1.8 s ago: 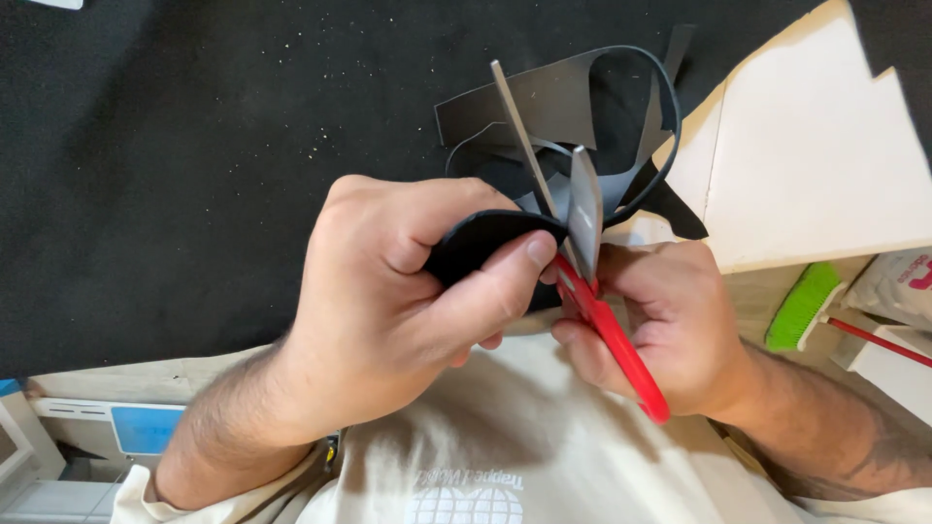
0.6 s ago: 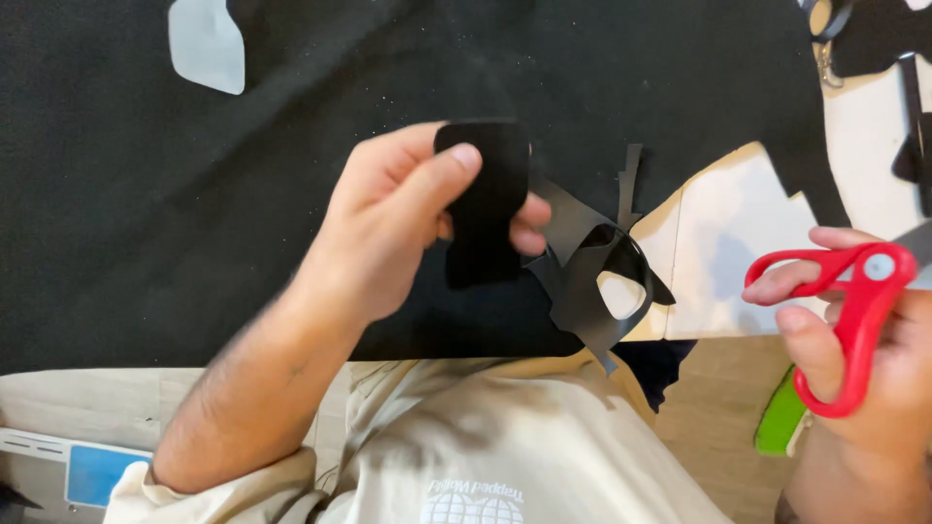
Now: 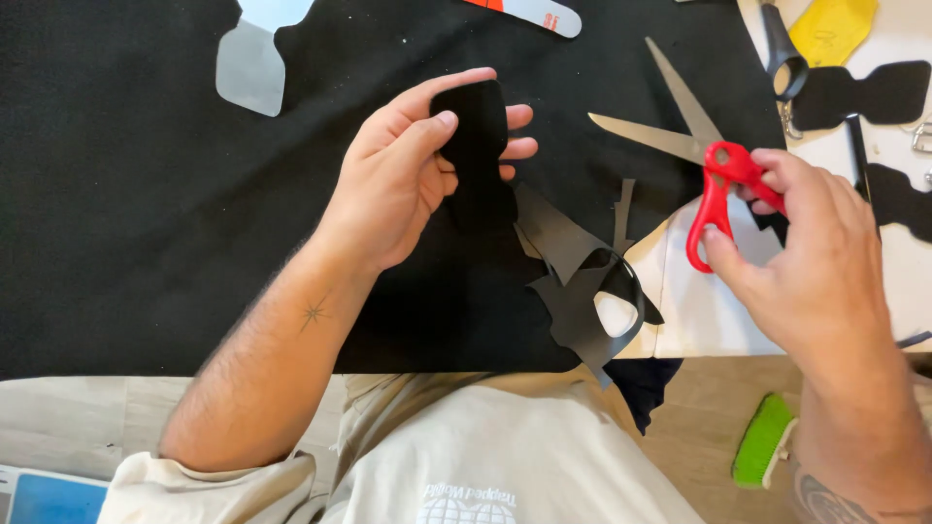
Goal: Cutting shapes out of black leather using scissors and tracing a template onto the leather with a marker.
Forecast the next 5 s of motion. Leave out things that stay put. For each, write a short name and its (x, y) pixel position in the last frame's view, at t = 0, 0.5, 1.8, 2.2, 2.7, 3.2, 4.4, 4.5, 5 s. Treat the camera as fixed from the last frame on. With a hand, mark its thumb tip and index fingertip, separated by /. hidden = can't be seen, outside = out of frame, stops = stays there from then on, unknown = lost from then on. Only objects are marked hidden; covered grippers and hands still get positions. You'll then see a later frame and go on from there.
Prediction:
red-handled scissors: (721, 162) (700, 136) stops
black bow-shaped leather cutout: (475, 153) (526, 213) (598, 265) (593, 270) (602, 262) (594, 240) (602, 242) (604, 241) (613, 257)
left hand: (445, 122)/(485, 77) (495, 176)/(538, 136) (572, 295)/(619, 229) (556, 284)/(617, 206) (587, 249)/(603, 246) (578, 221)/(595, 227) (582, 229)/(593, 234) (584, 228)/(593, 235) (589, 244)/(598, 242)
right hand: (721, 239)/(760, 158) (551, 280)/(553, 265) (611, 256)/(638, 243) (617, 272)/(632, 254) (634, 270)/(643, 256) (606, 278)/(632, 243) (616, 282)/(636, 246) (619, 282)/(639, 245) (623, 285)/(652, 241)

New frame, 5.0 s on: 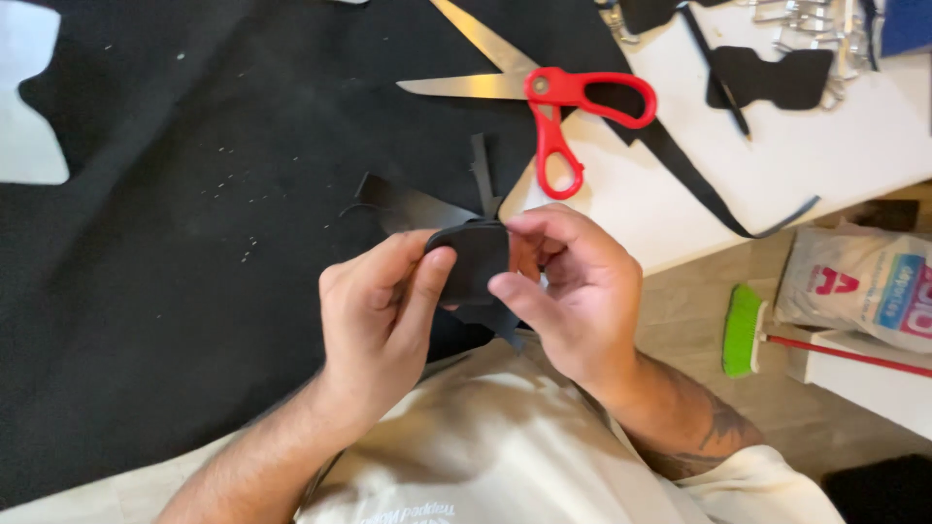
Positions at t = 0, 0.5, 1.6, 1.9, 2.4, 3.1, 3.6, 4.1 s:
black bow-shaped leather cutout: (472, 262) (464, 280) (528, 202) (539, 175) (647, 1) (614, 1) stops
black bow-shaped leather cutout: (770, 79) (770, 79) (770, 79) (770, 79) (770, 79) (771, 124) (742, 36) (662, 16)
left hand: (443, 255)/(454, 249) (473, 290)/(484, 226) (586, 218)/(596, 136) (603, 199)/(594, 111) outside (635, 168)/(631, 154) (556, 270)/(565, 247) (375, 304)/(374, 289)
right hand: (497, 284)/(512, 228) (493, 307)/(523, 244) (559, 189)/(581, 179) (582, 149)/(601, 152) outside (737, 151)/(753, 107) (732, 42)/(737, 10) (649, 49)/outside

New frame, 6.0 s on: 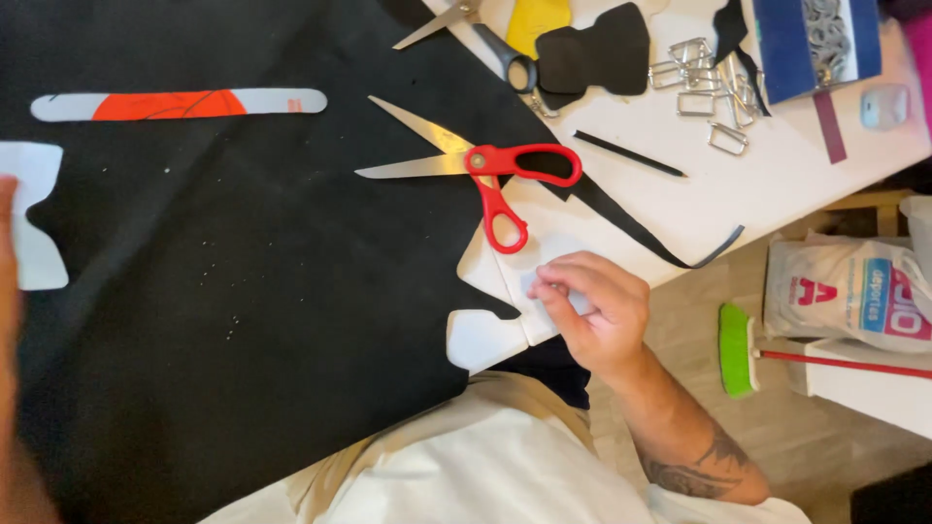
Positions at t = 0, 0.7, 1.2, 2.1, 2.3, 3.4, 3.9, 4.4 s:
red-handled scissors: (481, 162) (481, 162) (490, 168) (463, 172) stops
translucent bow-shaped template: (29, 214) (29, 214) (29, 214) (237, 275) (238, 282) (167, 188) (117, 206) (51, 230)
large black leather sheet: (226, 255) (226, 255) (226, 255) (226, 255) (303, 320) (222, 330) (190, 342) (148, 358)
left hand: (5, 198)/(4, 187) (432, 300)/(399, 181) (463, 171)/(475, 135) (248, 298)/(239, 243) (266, 301)/(255, 251) (181, 211)/(165, 177) unknown
right hand: (536, 286)/(541, 276) (580, 252)/(586, 241) (585, 233)/(588, 225) (513, 280)/(526, 245) (452, 377)/(441, 332) (460, 285)/(450, 259) (374, 342)/(340, 292) (348, 233)/(307, 202)

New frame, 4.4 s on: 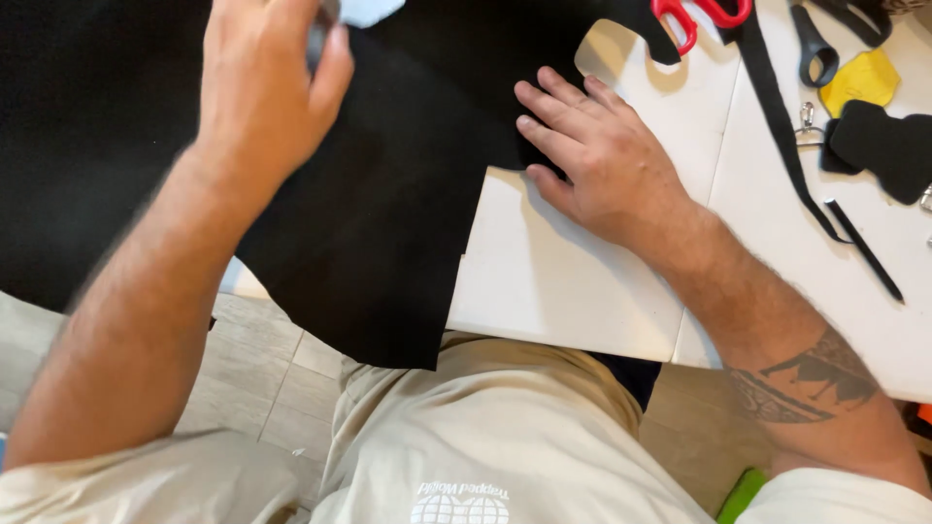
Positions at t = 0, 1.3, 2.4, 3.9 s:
red-handled scissors: (687, 9) (671, 14) (498, 89) (498, 89)
translucent bow-shaped template: (347, 12) (408, 195) (461, 303) (489, 261)
black marker pen: (865, 250) (865, 250) (865, 250) (787, 290)
large black leather sheet: (320, 167) (327, 234) stops
left hand: (342, 36)/(334, 8) (417, 218)/(419, 181) (459, 305)/(459, 299) (495, 334)/(490, 266)
right hand: (534, 164)/(521, 119) (580, 47)/(584, 9) (546, 308)/(558, 275) (779, 299)/(770, 275)

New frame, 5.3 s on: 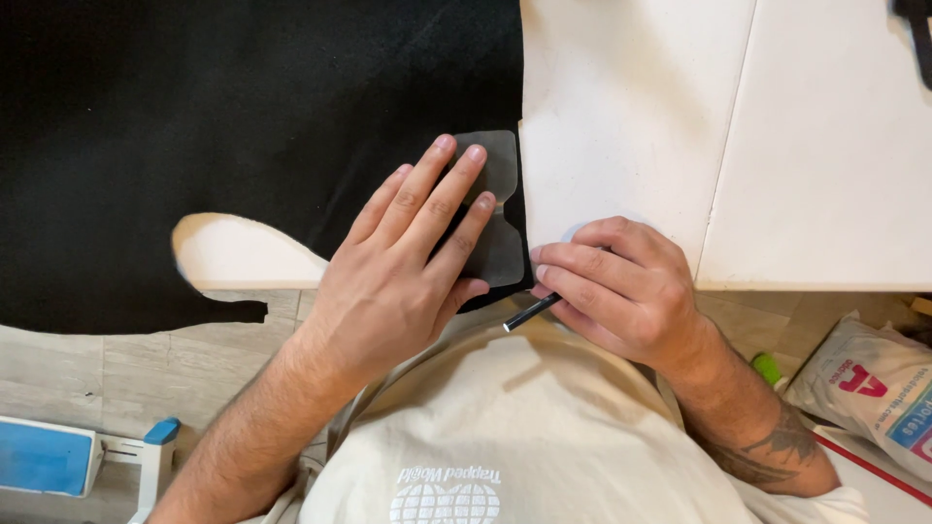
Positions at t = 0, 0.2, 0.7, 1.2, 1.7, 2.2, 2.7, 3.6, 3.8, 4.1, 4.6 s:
translucent bow-shaped template: (492, 208) (493, 206) (489, 205) (492, 207) (491, 207) (491, 212) (504, 226) stops
black marker pen: (553, 298) (554, 297) (552, 297) (551, 297) (554, 299) (556, 304) (678, 150) (621, 141) (615, 157) (610, 173) (611, 163)
left hand: (491, 279)/(488, 194) (495, 274)/(487, 187) (488, 270)/(486, 194) (481, 269)/(491, 206) (490, 279)/(493, 208) (500, 279)/(495, 212) (489, 267)/(507, 229) (485, 269)/(506, 227) (489, 260)/(505, 226) (503, 236)/(498, 235) (504, 234)/(500, 233)
right hand: (541, 280)/(541, 268) (542, 277)/(542, 268) (539, 275)/(540, 269) (541, 277)/(542, 270) (542, 277)/(542, 268) (541, 288)/(544, 273) (628, 183)/(621, 168) (569, 161)/(578, 166) (554, 183)/(575, 176) (540, 208)/(555, 200) (541, 200)/(559, 195)

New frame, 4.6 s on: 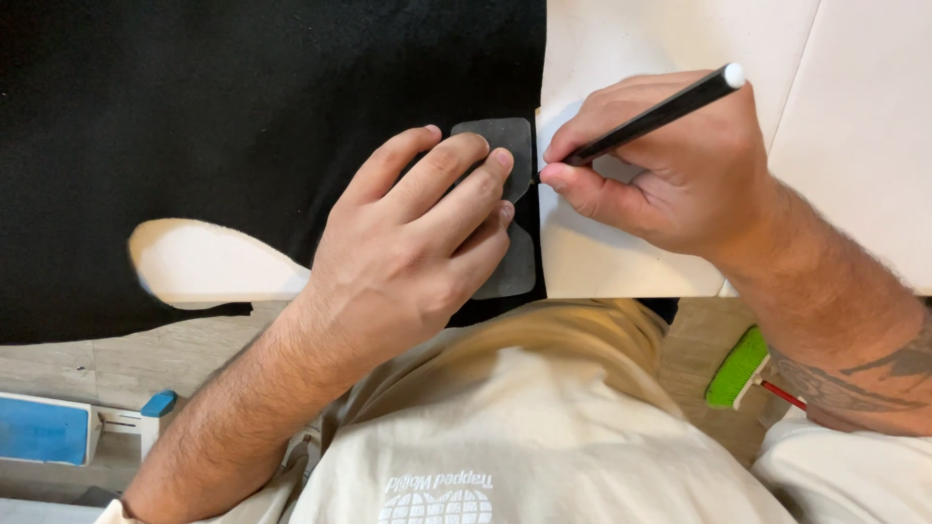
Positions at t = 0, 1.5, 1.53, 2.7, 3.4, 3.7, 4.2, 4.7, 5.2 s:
translucent bow-shaped template: (498, 207) (501, 205) (500, 205) (502, 200) (512, 191) (516, 191) (493, 167) stops
black marker pen: (638, 127) (635, 77) (637, 74) (663, 124) (626, 109) (647, 90) (609, 129) (616, 116) (627, 107)
left hand: (501, 212)/(497, 211) (502, 223)/(498, 210) (501, 223)/(498, 211) (505, 214)/(495, 222) (513, 240)/(505, 231) (513, 237)/(506, 232) (502, 240)/(510, 195) (510, 242)/(506, 202) (512, 245)/(514, 204)
right hand: (543, 172)/(563, 166) (542, 115)/(564, 120) (543, 112)/(564, 117) (548, 114)/(570, 116) (510, 122)/(521, 107) (518, 114)/(530, 102) (491, 147)/(503, 138) (499, 139)/(507, 131) (498, 142)/(511, 131)

